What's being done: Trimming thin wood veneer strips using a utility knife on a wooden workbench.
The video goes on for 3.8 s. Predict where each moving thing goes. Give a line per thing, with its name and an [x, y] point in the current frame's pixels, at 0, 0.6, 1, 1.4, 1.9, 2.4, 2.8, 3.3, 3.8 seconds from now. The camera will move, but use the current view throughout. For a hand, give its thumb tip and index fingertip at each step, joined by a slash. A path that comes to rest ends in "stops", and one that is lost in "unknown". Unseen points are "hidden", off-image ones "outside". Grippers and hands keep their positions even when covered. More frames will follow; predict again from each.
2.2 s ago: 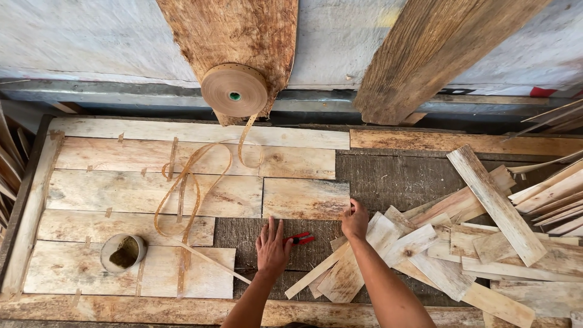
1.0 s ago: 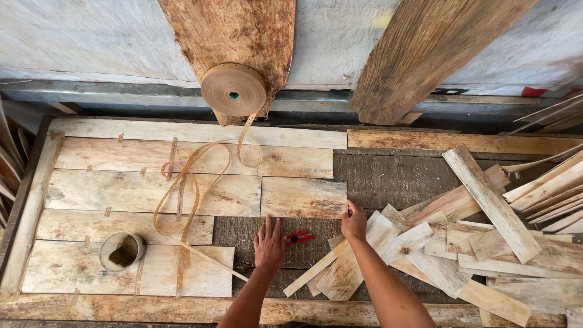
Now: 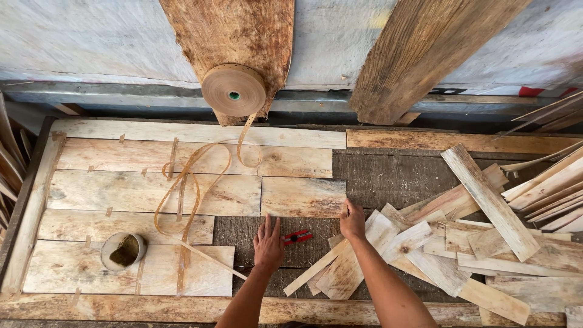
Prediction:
red utility knife: [295, 238] [295, 238] [294, 234] [294, 235] [327, 235] [363, 235] [377, 240] [359, 241] [333, 242]
pale wide veneer strip: [355, 257] [355, 257] [355, 257] [355, 257] [355, 257] [350, 253] [347, 250] [326, 233] [274, 224]
left hand: [282, 237]/[277, 216] [282, 236]/[277, 216] [287, 243]/[280, 225] [284, 245]/[281, 234] [309, 252]/[314, 238] [324, 255]/[322, 248] [324, 254]/[320, 252] [312, 239]/[314, 239] [285, 236]/[283, 234]
right hand: [344, 212]/[347, 198] [344, 211]/[349, 197] [343, 213]/[346, 200] [321, 243]/[319, 232] [319, 249]/[318, 232] [360, 240]/[365, 234] [371, 241]/[376, 241] [351, 237]/[349, 242] [320, 243]/[320, 244]

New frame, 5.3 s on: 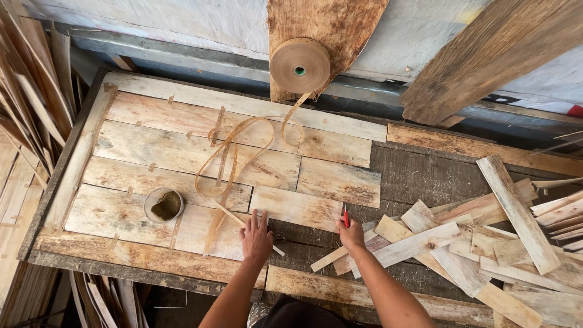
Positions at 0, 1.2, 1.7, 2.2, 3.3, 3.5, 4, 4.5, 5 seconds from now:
left hand: [270, 234]/[263, 211] [270, 236]/[263, 212] [270, 236]/[264, 212] [272, 236]/[268, 211] [272, 235]/[268, 210] [272, 234]/[268, 209] [270, 234]/[269, 209] [275, 228]/[269, 208] [277, 223]/[277, 201]

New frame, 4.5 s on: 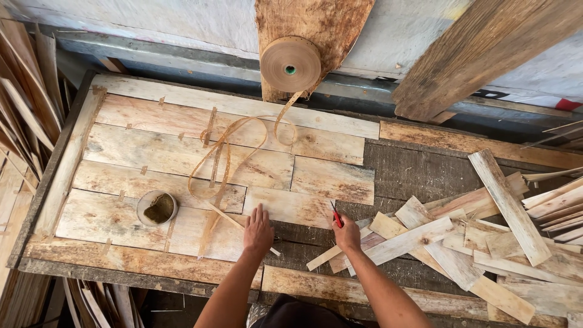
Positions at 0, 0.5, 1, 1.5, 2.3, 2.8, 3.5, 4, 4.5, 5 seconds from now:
red utility knife: [337, 219] [334, 212] [302, 209] [316, 218] [309, 212] [292, 200] [274, 192] [270, 190] stops
left hand: [270, 228]/[264, 208] [272, 222]/[272, 200] [276, 221]/[275, 200] [279, 222]/[279, 201] stops
right hand: [333, 221]/[336, 213] [328, 212]/[330, 220] [297, 214]/[298, 210] [317, 222]/[315, 217] [315, 215]/[311, 208] [296, 203]/[295, 196] [278, 195]/[273, 187] [274, 192]/[268, 184] stops

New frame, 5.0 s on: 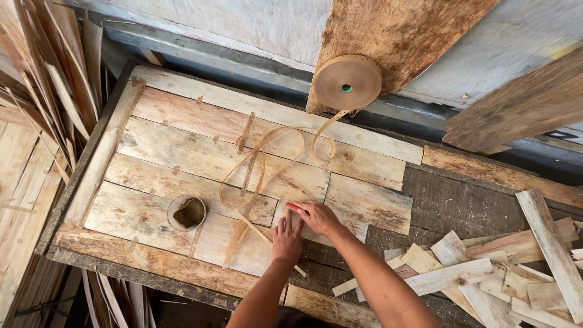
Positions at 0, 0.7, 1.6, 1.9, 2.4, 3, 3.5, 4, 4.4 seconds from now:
red utility knife: [293, 207] [291, 206] [294, 205] [294, 205] [297, 206] [301, 207] [303, 207] [308, 208] [312, 210]
right hand: [298, 211]/[293, 201] [297, 211]/[292, 199] [301, 212]/[295, 201] [302, 212]/[297, 201] [304, 213]/[299, 201] [308, 214]/[303, 203] [310, 214]/[305, 203] [313, 214]/[308, 204] [318, 214]/[313, 204]

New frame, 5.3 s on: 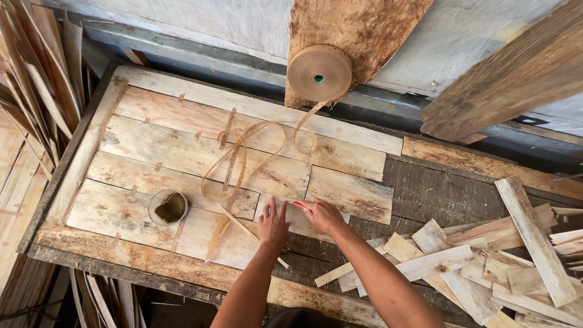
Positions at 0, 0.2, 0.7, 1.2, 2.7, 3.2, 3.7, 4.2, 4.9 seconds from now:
red utility knife: [299, 205] [298, 204] [303, 205] [309, 205] [315, 203] [312, 201] [277, 197] stops
right hand: [305, 210]/[301, 200] [305, 209]/[300, 199] [309, 210]/[305, 201] [317, 210]/[310, 202] [320, 206]/[315, 202] [318, 205]/[311, 196] [283, 201]/[278, 193] [279, 200]/[273, 191] [278, 200]/[272, 192]

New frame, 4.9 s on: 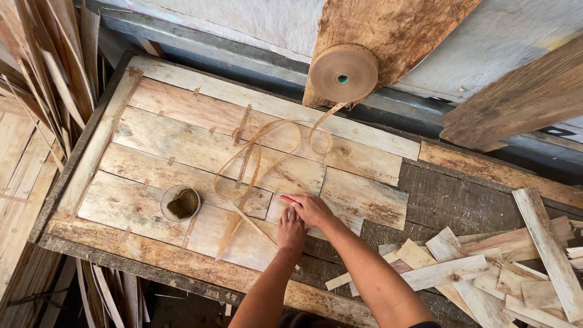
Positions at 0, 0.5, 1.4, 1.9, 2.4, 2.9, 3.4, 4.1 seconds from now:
red utility knife: [287, 199] [287, 197] [290, 197] [296, 199] [304, 200] [308, 201] [314, 202] [320, 205]
right hand: [293, 203]/[287, 194] [292, 201]/[287, 192] [296, 200]/[292, 194] [302, 201]/[297, 195] [308, 203]/[303, 196] [314, 204]/[309, 197] [319, 205]/[313, 200] [329, 207]/[320, 202]

